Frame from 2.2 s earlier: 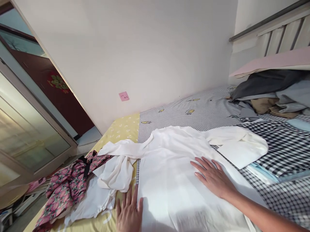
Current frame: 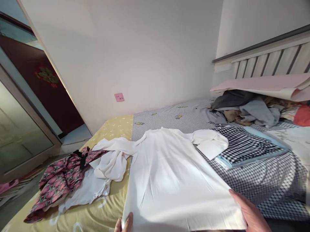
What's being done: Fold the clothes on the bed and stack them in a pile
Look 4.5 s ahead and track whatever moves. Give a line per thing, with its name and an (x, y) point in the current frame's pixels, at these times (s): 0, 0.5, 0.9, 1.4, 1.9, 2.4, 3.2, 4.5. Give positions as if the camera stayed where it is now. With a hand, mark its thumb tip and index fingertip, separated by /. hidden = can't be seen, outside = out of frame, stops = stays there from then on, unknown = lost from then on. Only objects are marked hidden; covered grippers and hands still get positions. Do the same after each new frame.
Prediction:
white long-sleeved shirt: (170, 174) (168, 165) (168, 165) (168, 165) (168, 165) (168, 165) (170, 164) (172, 167)
right hand: (226, 189)/(225, 191) (226, 178)/(224, 174) (180, 167)/(175, 161) (185, 163)/(181, 156) (185, 163)/(182, 155) (185, 162)/(182, 155) (233, 202)/(225, 198) (226, 203)/(224, 204)

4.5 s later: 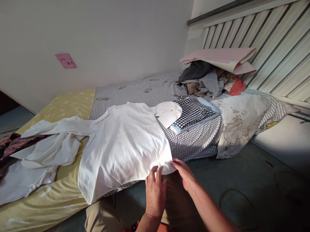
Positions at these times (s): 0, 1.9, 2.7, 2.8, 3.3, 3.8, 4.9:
white long-sleeved shirt: (127, 143) (110, 149) (112, 153) (112, 153) (118, 150) stops
right hand: (169, 161)/(168, 162) (112, 134)/(109, 126) (153, 152)/(147, 159) (153, 152)/(147, 159) (157, 160)/(158, 165) (160, 163)/(159, 163) (171, 161)/(168, 161)

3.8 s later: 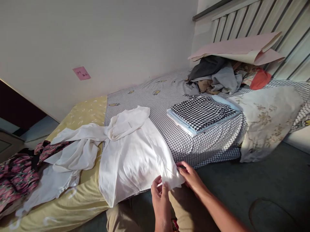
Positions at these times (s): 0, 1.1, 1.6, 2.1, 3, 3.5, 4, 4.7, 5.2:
white long-sleeved shirt: (133, 153) (133, 154) (131, 149) (129, 146) (127, 145) (127, 144) (132, 143) (132, 147) (131, 146)
left hand: (164, 179)/(161, 178) (162, 171)/(163, 176) unknown
right hand: (176, 167)/(175, 167) (188, 165)/(184, 165) (141, 132)/(140, 125) (142, 137)/(142, 131) stops

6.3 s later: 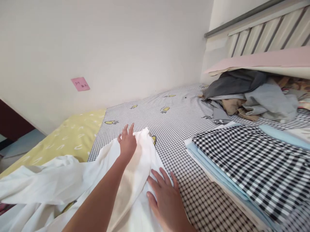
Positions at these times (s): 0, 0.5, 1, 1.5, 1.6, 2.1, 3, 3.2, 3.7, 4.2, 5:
white long-sleeved shirt: (133, 193) (133, 193) (136, 207) (124, 224) outside (127, 228) (122, 231) (122, 231) (122, 231) (122, 231) (128, 216)
left hand: (133, 138)/(135, 127) outside outside outside outside (94, 145)/(88, 154) outside/(146, 213) outside outside (2, 204)/(19, 200) unknown
right hand: (150, 191)/(146, 178) (151, 189)/(149, 176) (153, 188)/(153, 174) (152, 188)/(151, 176) (152, 188)/(150, 176) (152, 187)/(150, 176) (154, 186)/(151, 177) (154, 187)/(151, 177) (156, 187)/(154, 173) (156, 187)/(153, 176) (155, 186)/(152, 175)

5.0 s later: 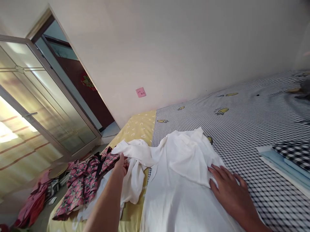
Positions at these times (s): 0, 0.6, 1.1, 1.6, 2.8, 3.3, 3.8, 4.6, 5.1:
white long-sleeved shirt: (188, 190) (189, 186) (200, 205) (197, 204) outside (198, 210) (207, 231) (213, 227) (211, 211)
right hand: (213, 179)/(207, 170) (212, 178)/(205, 168) (230, 174)/(221, 165) outside outside/(216, 224) (170, 160)/(173, 158) (208, 212)/(207, 193) outside outside

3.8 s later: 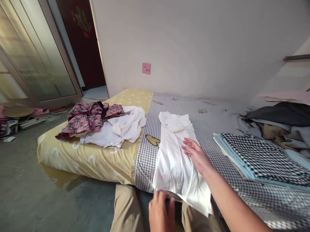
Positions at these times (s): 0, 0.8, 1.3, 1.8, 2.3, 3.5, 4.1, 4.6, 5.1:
white long-sleeved shirt: (178, 155) (180, 156) (180, 152) (177, 151) (175, 147) hidden (179, 145) (175, 141) (177, 138)
left hand: (169, 198)/(170, 197) (154, 180)/(157, 181) (156, 177)/(154, 179) (143, 174)/(145, 170) (160, 139)/(161, 135) (160, 139)/(160, 133) (163, 140)/(161, 134) (162, 140)/(160, 133) (157, 138)/(157, 132)
right hand: (184, 145)/(184, 140) (201, 190)/(195, 188) (197, 192)/(193, 191) (193, 191)/(187, 191) unknown

